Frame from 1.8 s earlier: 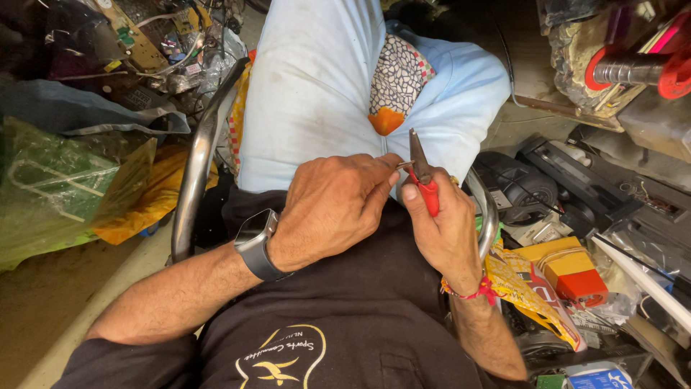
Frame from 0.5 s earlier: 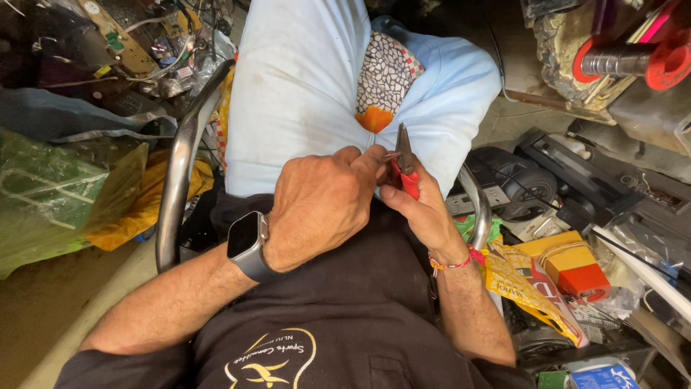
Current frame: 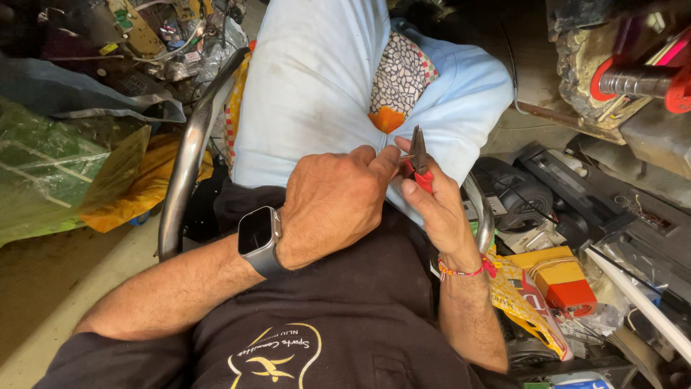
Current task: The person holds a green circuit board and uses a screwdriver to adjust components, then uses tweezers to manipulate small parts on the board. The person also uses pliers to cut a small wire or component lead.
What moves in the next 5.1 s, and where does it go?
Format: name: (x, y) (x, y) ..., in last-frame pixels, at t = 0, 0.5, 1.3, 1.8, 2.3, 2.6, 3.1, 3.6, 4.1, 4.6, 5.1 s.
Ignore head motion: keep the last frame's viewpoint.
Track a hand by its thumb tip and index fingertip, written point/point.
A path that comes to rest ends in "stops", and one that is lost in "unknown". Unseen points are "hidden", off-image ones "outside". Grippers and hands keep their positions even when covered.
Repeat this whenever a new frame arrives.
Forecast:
red-handled needle-nose pliers: (420, 166) (424, 163) (408, 147) (424, 162) (448, 166) (436, 185) (431, 187) (432, 188) (431, 188) (431, 189) (439, 193)
dark metal tweezers: (402, 160) (405, 159) (396, 149) (408, 158) (407, 153) (407, 154) (408, 157) (410, 158) (412, 159) (411, 162) (424, 169)
left hand: (375, 184)/(391, 151) (372, 192)/(387, 151) (375, 168)/(377, 147) (395, 176)/(405, 142) (398, 168)/(401, 146) (400, 166)/(402, 151) (400, 169)/(404, 145) (402, 172)/(403, 148) (402, 176)/(404, 150) (401, 179)/(404, 149) (397, 191)/(416, 153)
right hand: (406, 187)/(400, 149) (394, 168)/(395, 160) (373, 139)/(381, 144) (405, 176)/(409, 146) (424, 169)/(423, 157) (417, 185)/(422, 184) (413, 189)/(423, 187) (415, 188)/(425, 187) (416, 190)/(424, 183) (419, 191)/(425, 182) (405, 189)/(425, 193)

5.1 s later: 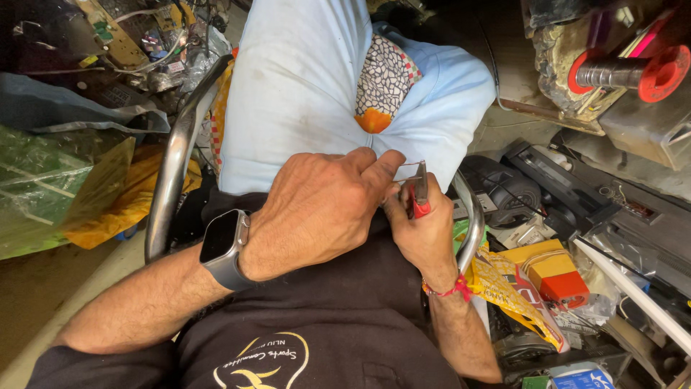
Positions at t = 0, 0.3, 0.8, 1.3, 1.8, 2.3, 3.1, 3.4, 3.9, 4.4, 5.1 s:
red-handled needle-nose pliers: (420, 194) (415, 198) (416, 210) (428, 189) (424, 192) (429, 220) (412, 222) (404, 225) (399, 227) (400, 227) (648, 247)
dark metal tweezers: (402, 173) (401, 178) (396, 172) (389, 158) (386, 153) (399, 170) (397, 173) (395, 171) (395, 171) (391, 175) (395, 146)
left hand: (377, 196)/(393, 157) (384, 193)/(401, 163) (386, 183)/(401, 162) (386, 167)/(399, 155) (386, 158)/(389, 161) (397, 194)/(416, 151) (399, 200)/(419, 151) (399, 197)/(417, 152) (384, 194)/(419, 162) (376, 198)/(418, 174) (398, 167)/(415, 120)
right hand: (386, 193)/(406, 196) (373, 199)/(382, 195) (370, 247)/(393, 230) (387, 226)/(393, 198) (382, 227)/(390, 201) (406, 233)/(386, 206) (380, 231)/(369, 219) (375, 235)/(365, 225) (385, 264)/(369, 246) (386, 258)/(363, 246) (623, 241)/(627, 235)

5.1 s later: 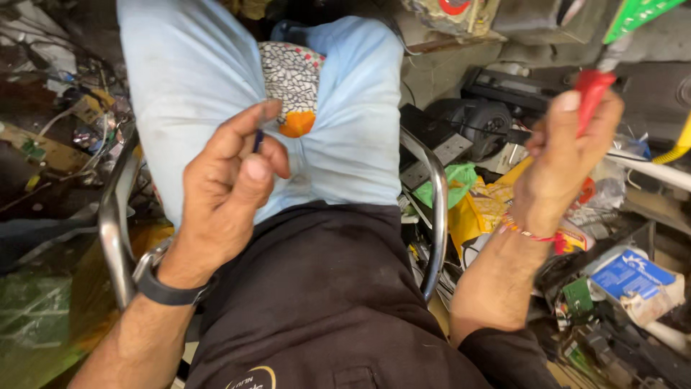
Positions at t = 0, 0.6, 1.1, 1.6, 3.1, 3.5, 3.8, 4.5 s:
red-handled needle-nose pliers: (596, 84) (596, 4) stops
dark metal tweezers: (258, 140) (270, 137) (264, 142) (253, 127) outside outside outside outside
left hand: (261, 160)/(272, 105) (269, 155)/(287, 127) (270, 159)/(270, 127) (265, 149)/(259, 120) outside outside outside outside
right hand: (564, 93)/(574, 82) (572, 30)/(569, 33) unknown

